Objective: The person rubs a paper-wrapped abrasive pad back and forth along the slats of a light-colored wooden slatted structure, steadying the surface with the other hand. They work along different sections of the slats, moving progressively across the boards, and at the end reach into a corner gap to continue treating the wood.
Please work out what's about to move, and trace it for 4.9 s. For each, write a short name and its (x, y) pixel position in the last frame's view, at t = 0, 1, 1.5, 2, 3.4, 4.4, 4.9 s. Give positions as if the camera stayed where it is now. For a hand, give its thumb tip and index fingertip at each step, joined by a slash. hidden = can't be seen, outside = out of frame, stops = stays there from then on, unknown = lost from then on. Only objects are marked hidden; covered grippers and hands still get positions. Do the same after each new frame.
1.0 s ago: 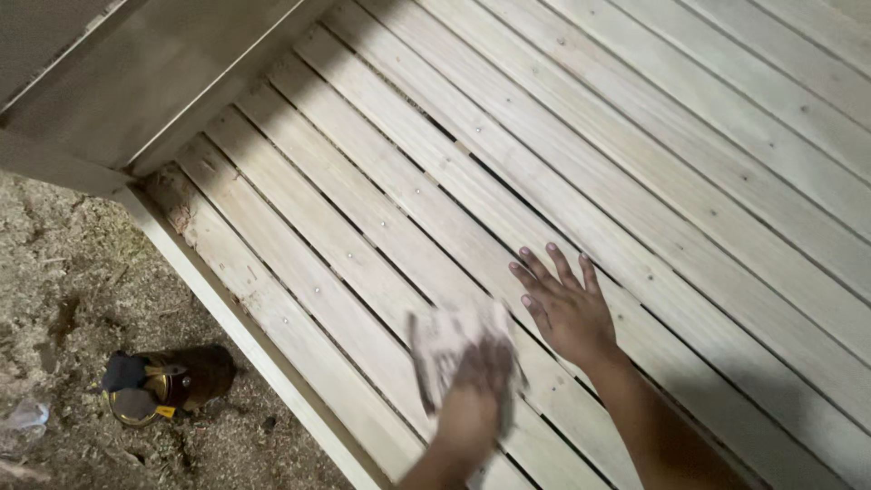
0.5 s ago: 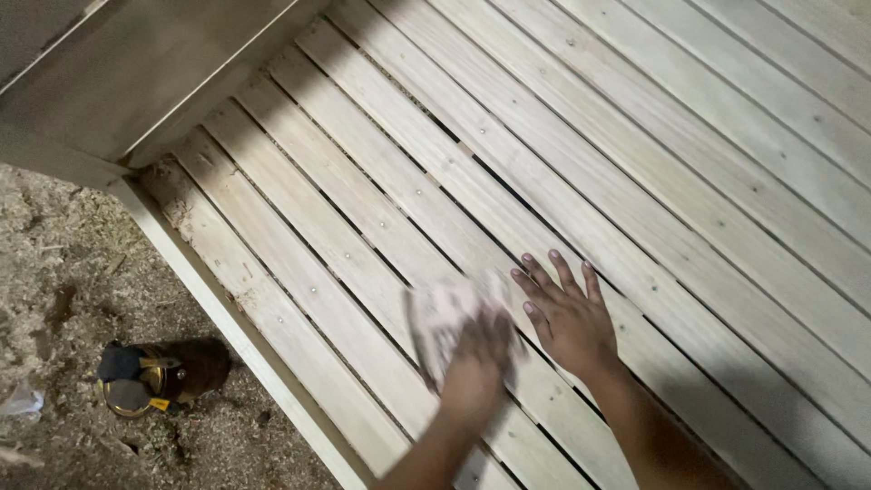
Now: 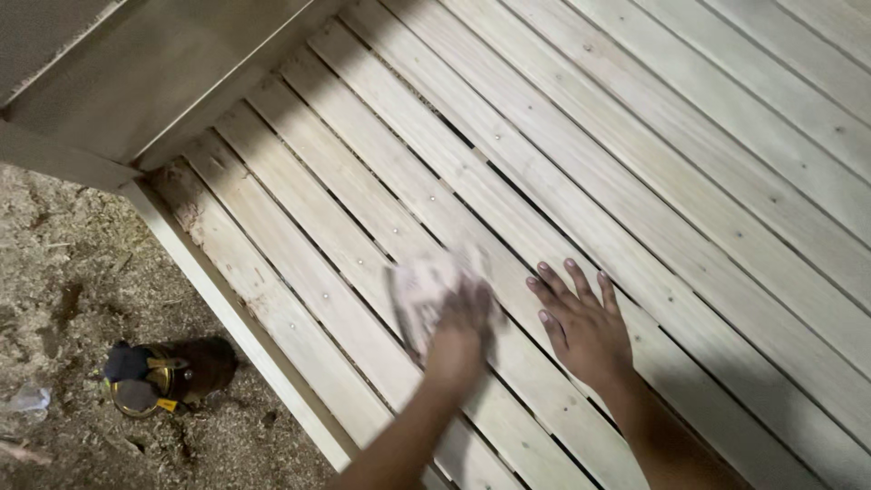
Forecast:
folded printed sandpaper sheet: (438, 299) (437, 316) (393, 246) (425, 246) (500, 298) (466, 216) (476, 206)
left hand: (476, 310)/(463, 271) (477, 340)/(473, 292) (445, 250)/(424, 223) (478, 270)/(471, 244) (535, 315)/(536, 284) (494, 243)/(515, 204) (520, 231)/(526, 189)
right hand: (542, 312)/(530, 277) (549, 313)/(537, 279) (549, 306)/(539, 274) (627, 344)/(621, 304) (618, 322)/(602, 293) (579, 315)/(603, 279) (590, 311)/(597, 277)

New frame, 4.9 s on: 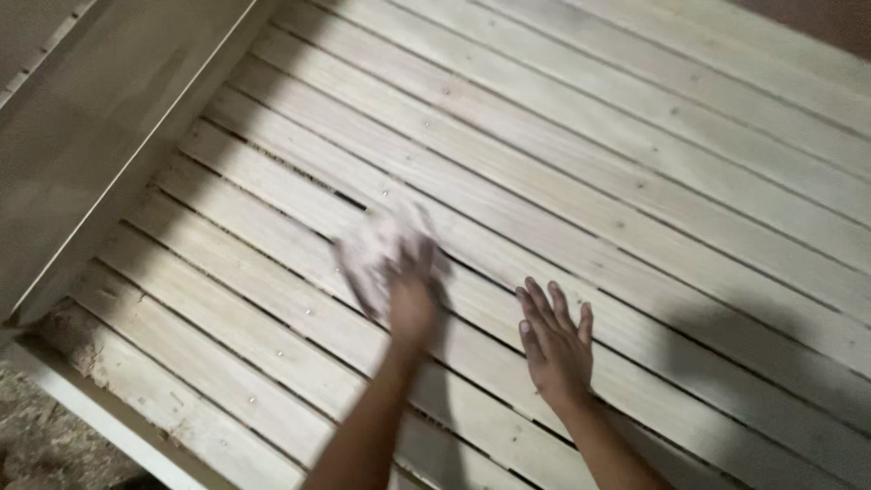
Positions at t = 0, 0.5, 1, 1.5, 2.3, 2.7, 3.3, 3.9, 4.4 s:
folded printed sandpaper sheet: (386, 257) (406, 281) (393, 290) (418, 325) (529, 391) (378, 351) (371, 369) (225, 364) (279, 388)
left hand: (436, 268)/(428, 229) (454, 293)/(453, 255) (451, 310)/(458, 284) (461, 340)/(458, 323) (588, 426)/(582, 379) (442, 344)/(422, 318) (395, 396)/(409, 367) (271, 381)/(260, 343) (318, 425)/(296, 377)
right hand: (522, 325)/(520, 290) (699, 347)/(684, 310) (685, 382)/(655, 354) (687, 393)/(656, 362) (710, 397)/(681, 363) (694, 442)/(677, 407) (570, 413)/(561, 376) (337, 389)/(331, 343) (289, 347)/(280, 307)

